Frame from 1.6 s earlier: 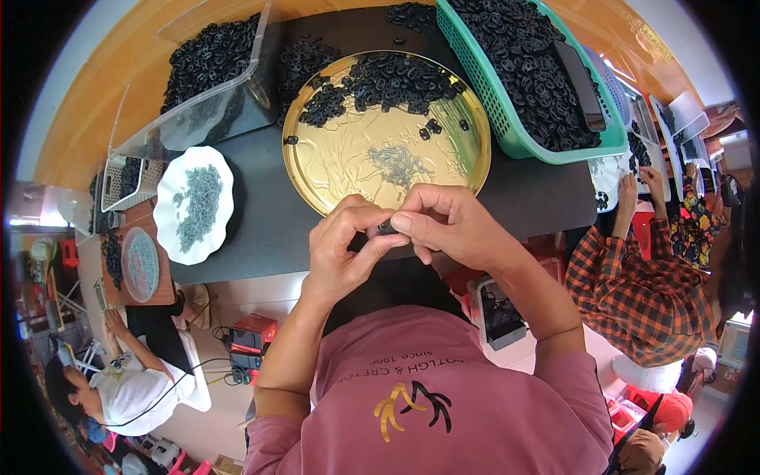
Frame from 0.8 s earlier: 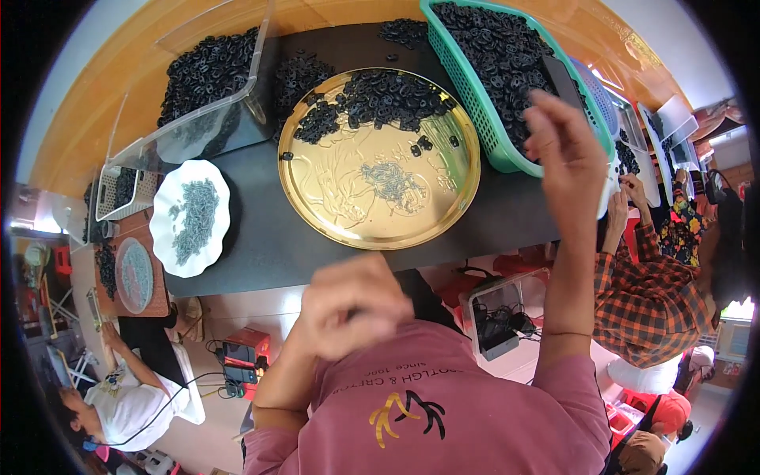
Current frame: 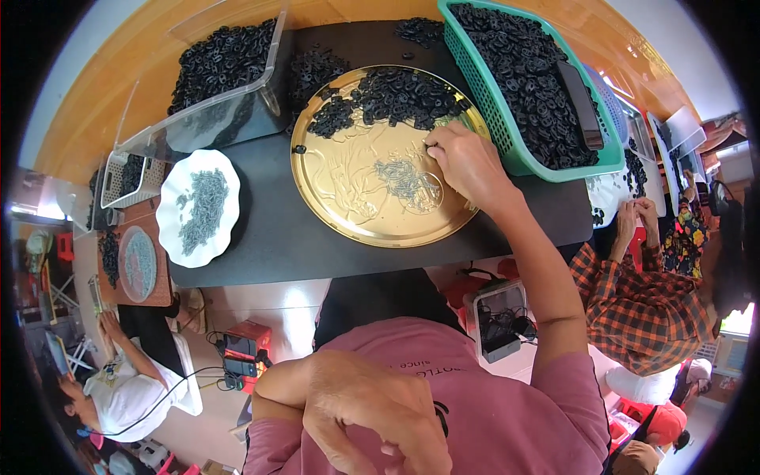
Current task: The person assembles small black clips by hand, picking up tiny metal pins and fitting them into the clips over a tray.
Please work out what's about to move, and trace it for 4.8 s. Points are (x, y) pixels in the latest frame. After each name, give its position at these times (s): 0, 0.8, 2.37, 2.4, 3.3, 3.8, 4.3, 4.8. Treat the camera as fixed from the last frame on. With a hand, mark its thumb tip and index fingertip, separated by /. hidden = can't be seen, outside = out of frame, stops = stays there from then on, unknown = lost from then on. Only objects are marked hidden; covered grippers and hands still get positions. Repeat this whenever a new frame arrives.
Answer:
small black clip piece: hidden hidden (368, 258) (368, 258) (344, 244) (359, 246) (376, 231) (395, 223)
tiny metal pin: hidden hidden hidden hidden hidden hidden (391, 193) (400, 218)
left hand: outside (416, 323)/(426, 306) (369, 264)/(363, 255) (368, 264)/(362, 255) (344, 248)/(344, 238) (356, 249)/(356, 241) (371, 235)/(372, 229) (388, 227)/(389, 222)
right hand: (436, 150)/(436, 145) (431, 160)/(438, 154) (421, 213)/(419, 209) (420, 213)/(419, 208) (418, 205)/(420, 202) (409, 216)/(412, 210) (413, 209)/(406, 198) (409, 217)/(405, 219)

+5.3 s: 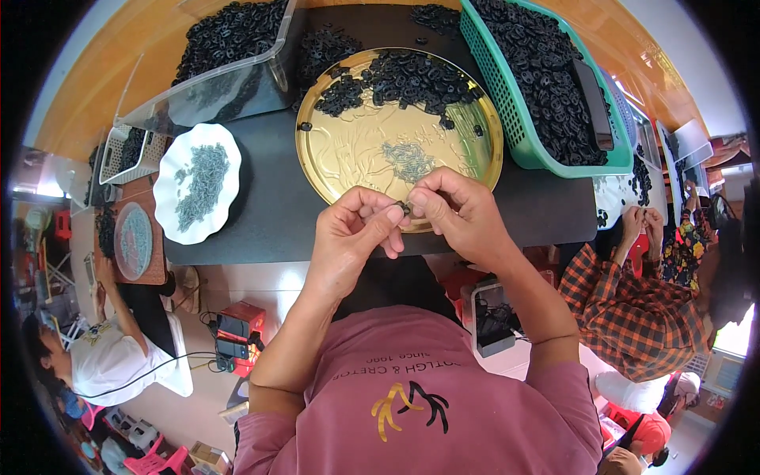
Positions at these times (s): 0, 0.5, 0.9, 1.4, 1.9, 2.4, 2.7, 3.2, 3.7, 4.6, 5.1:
small black clip piece: (403, 208) (402, 208) (401, 206) (405, 203) (405, 207) (412, 203) (398, 199) (389, 200) stops
left hand: (396, 210)/(396, 210) (395, 210)/(395, 210) (396, 210)/(396, 209) (400, 204)/(401, 205) (399, 209)/(400, 212) (411, 206)/(412, 207) (392, 200)/(393, 202) (383, 201)/(384, 199) (382, 202)/(382, 201) stops
right hand: (416, 199)/(416, 201) (415, 201)/(418, 201) (412, 204)/(417, 204) (422, 198)/(424, 200) (414, 207)/(426, 201) (419, 201)/(427, 204) (427, 172)/(429, 179) (453, 124)/(452, 117) (467, 133)/(461, 122) (453, 115)/(452, 109) (445, 118)/(447, 116)

